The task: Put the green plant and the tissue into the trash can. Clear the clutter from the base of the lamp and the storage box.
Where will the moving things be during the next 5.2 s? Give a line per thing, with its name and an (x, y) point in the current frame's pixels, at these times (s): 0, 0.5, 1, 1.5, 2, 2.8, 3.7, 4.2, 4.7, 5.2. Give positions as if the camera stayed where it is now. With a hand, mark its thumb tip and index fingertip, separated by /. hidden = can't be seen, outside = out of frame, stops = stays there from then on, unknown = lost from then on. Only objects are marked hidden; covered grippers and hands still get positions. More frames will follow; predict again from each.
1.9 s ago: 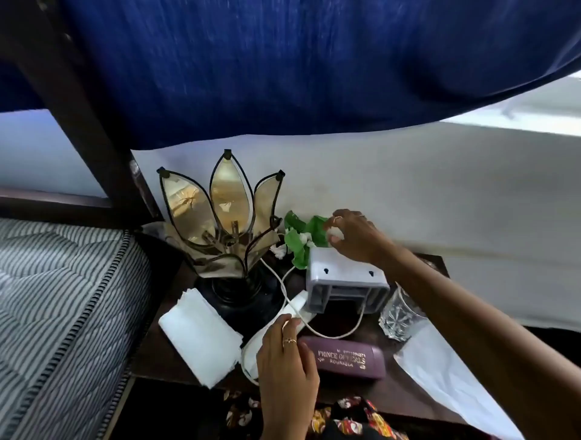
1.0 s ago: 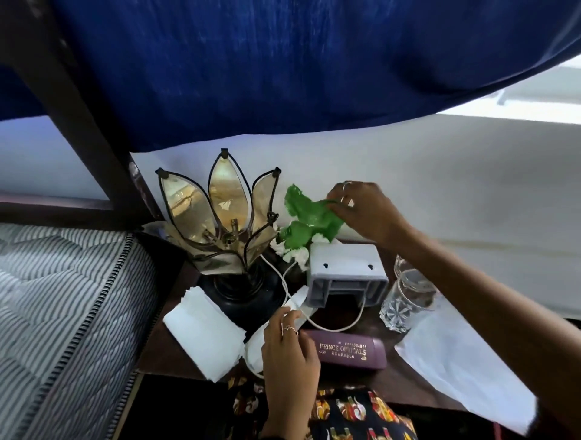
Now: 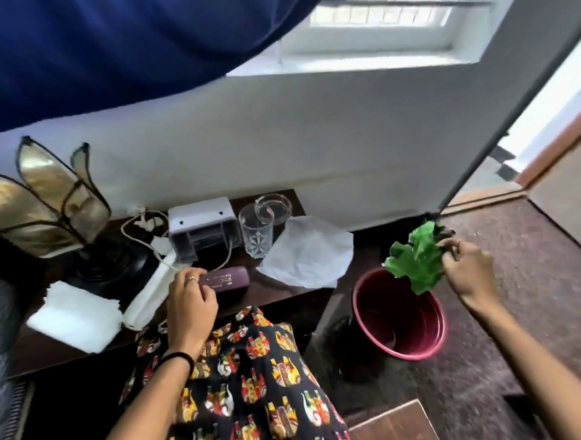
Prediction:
green leafy plant sprig: (418, 257) (392, 317) (387, 328) (382, 338) (382, 338) hidden hidden hidden hidden hidden
thin unfolded tissue sheet: (309, 251) (309, 251) (309, 251) (391, 264) (414, 329) (389, 328) stops
crumpled tissue wad: (162, 245) (162, 245) (162, 245) (162, 245) (162, 245) (162, 245) (162, 245) (144, 232) (228, 194) (385, 282)
left hand: (205, 286)/(206, 276) (231, 281)/(233, 271) (240, 280)/(243, 272) (240, 280)/(243, 271) (247, 280)/(250, 271) (215, 281)/(217, 271) (161, 283)/(166, 272) (165, 276)/(170, 265) (200, 270)/(203, 260) (249, 269)/(254, 263)
right hand: (449, 256)/(437, 246) (406, 309)/(407, 304) (339, 267)/(345, 269) (418, 291)/(419, 283) (422, 346)/(425, 346) (324, 234)/(317, 233) (156, 239)/(157, 232) (151, 226)/(148, 219) (247, 198)/(241, 193) (392, 280)/(387, 282)

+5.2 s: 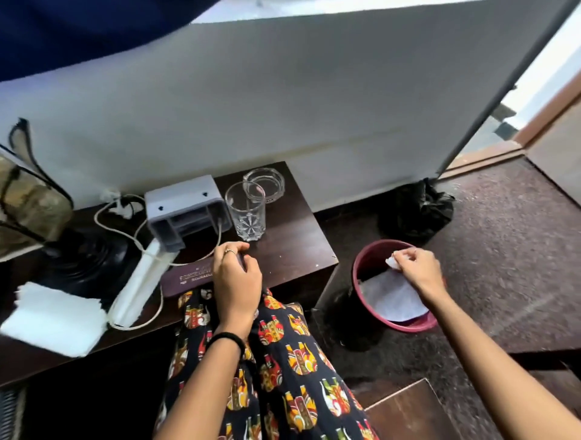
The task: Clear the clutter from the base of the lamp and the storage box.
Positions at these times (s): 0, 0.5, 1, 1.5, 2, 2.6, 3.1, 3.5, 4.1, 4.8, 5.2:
crumpled tissue wad: (393, 262) (366, 278) (366, 278) (366, 278) (366, 278) (366, 278) (366, 278) (366, 278) (366, 278) (366, 278) hidden
crumpled tissue wad: (125, 209) (125, 209) (125, 209) (125, 209) (125, 209) (119, 195) (113, 184) (217, 136) (389, 259) (369, 293) (369, 293)
left hand: (243, 256)/(247, 248) (248, 252)/(254, 244) (232, 254)/(236, 245) (185, 251)/(187, 239) (139, 254)/(141, 242) (146, 251)/(144, 238) (147, 249)/(150, 235) (178, 251)/(181, 240) (235, 249)/(242, 242) (232, 246)/(238, 237) (195, 239)/(195, 226)
right hand: (396, 256)/(391, 258) (396, 277)/(397, 274) (340, 215)/(334, 205) (203, 187)/(190, 177) (129, 186)/(120, 183) (124, 215)/(120, 205) (105, 180)/(107, 176) (212, 136)/(212, 133) (389, 262)/(389, 263) (366, 212)/(361, 213) (253, 138)/(247, 139)

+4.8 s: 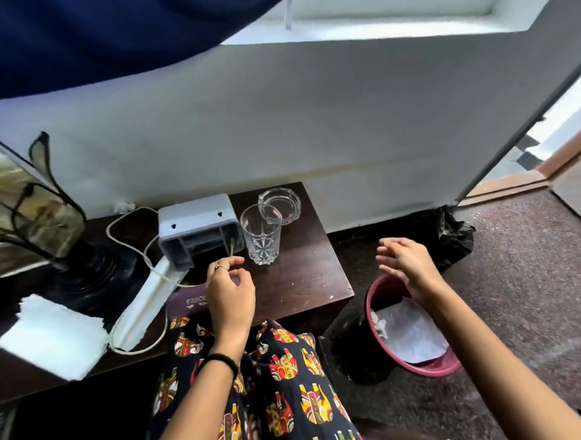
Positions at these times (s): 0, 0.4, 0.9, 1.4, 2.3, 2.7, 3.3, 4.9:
crumpled tissue wad: hidden hidden (186, 202) (177, 200) (425, 274) (411, 328) hidden hidden
left hand: (238, 270)/(245, 260) (200, 261)/(201, 248) (152, 253)/(151, 238) (159, 249)/(159, 234) (276, 264)/(282, 256) (289, 263)/(295, 255) (231, 265)/(235, 253) unknown
right hand: (383, 240)/(377, 240) (269, 159)/(262, 160) (170, 195)/(175, 194) (179, 197)/(176, 192) (415, 263)/(421, 260) (433, 296)/(440, 296) (370, 196)/(368, 195) unknown

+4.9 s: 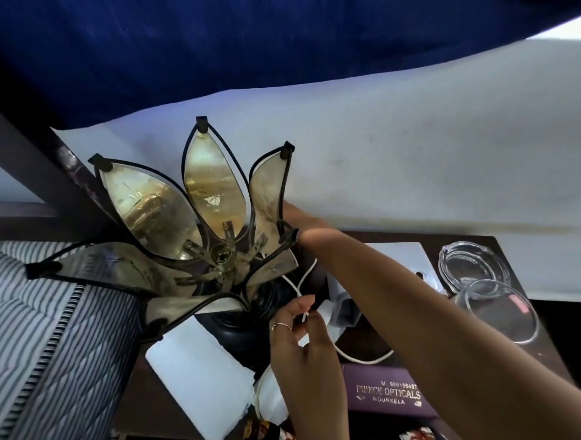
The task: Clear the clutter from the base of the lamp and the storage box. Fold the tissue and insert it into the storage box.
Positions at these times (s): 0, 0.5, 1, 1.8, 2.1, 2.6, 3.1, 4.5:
grey plastic storage box: (399, 263) (399, 263) (399, 263) (399, 263) (399, 263) (399, 263) (390, 293) (383, 246)

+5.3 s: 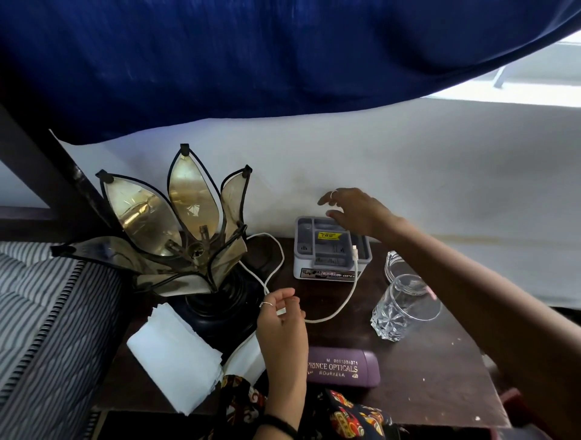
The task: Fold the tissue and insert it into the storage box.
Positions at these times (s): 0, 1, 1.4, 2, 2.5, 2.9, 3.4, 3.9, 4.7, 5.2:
white charging cable: (265, 287) (270, 286) (271, 266) (268, 292) (264, 289) stops
smooth folded white tissue: (245, 359) (245, 359) (245, 359) (245, 359) (246, 377) (234, 373) outside hidden (397, 378) (395, 203)
left hand: (293, 296)/(296, 289) (257, 328)/(261, 310) (253, 329)/(255, 309) (222, 332)/(227, 316) (208, 336)/(205, 313) (275, 327)/(231, 297) (220, 391)/(218, 373) outside (339, 388)/(349, 362) (269, 326)/(278, 317)
right hand: (330, 210)/(319, 202) (327, 283)/(309, 274) (322, 245)/(316, 248) (321, 316)/(318, 309) (262, 326)/(253, 313) (268, 310)/(265, 296) (314, 377)/(316, 327) outside (387, 346)/(380, 329) (400, 207)/(398, 202)

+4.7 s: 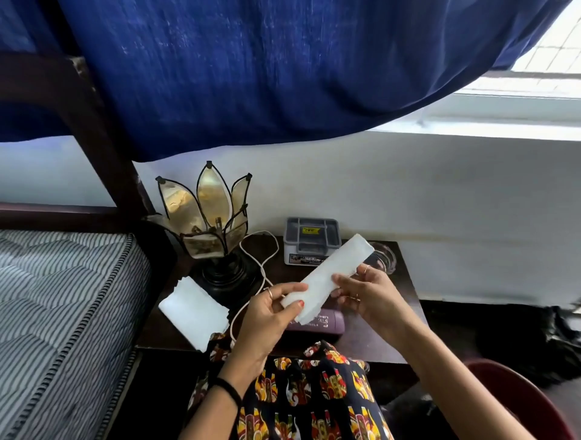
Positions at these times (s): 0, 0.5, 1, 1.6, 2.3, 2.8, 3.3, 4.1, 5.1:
smooth folded white tissue: (327, 277) (350, 200) (334, 211) (336, 218) (336, 218) (336, 218) (336, 218) (336, 218) hidden
ragged-edged folded white tissue: (193, 312) (193, 312) (193, 312) (193, 306) (184, 309) (235, 297) (307, 315) (316, 300) (302, 211)
left hand: (303, 302)/(308, 285) (262, 282)/(269, 275) (253, 284)/(258, 273) (179, 311)/(187, 305) (171, 316)/(183, 310) (214, 299)/(212, 293) (260, 317)/(271, 304) (296, 308)/(284, 289) (249, 290)/(247, 281)
right hand: (332, 277)/(331, 272) (354, 203)/(354, 201) (335, 222)/(335, 229) (226, 301)/(228, 296) (213, 322)/(216, 306) (257, 296)/(259, 289) (351, 301)/(338, 302) (331, 277)/(333, 277) (313, 201)/(317, 185)

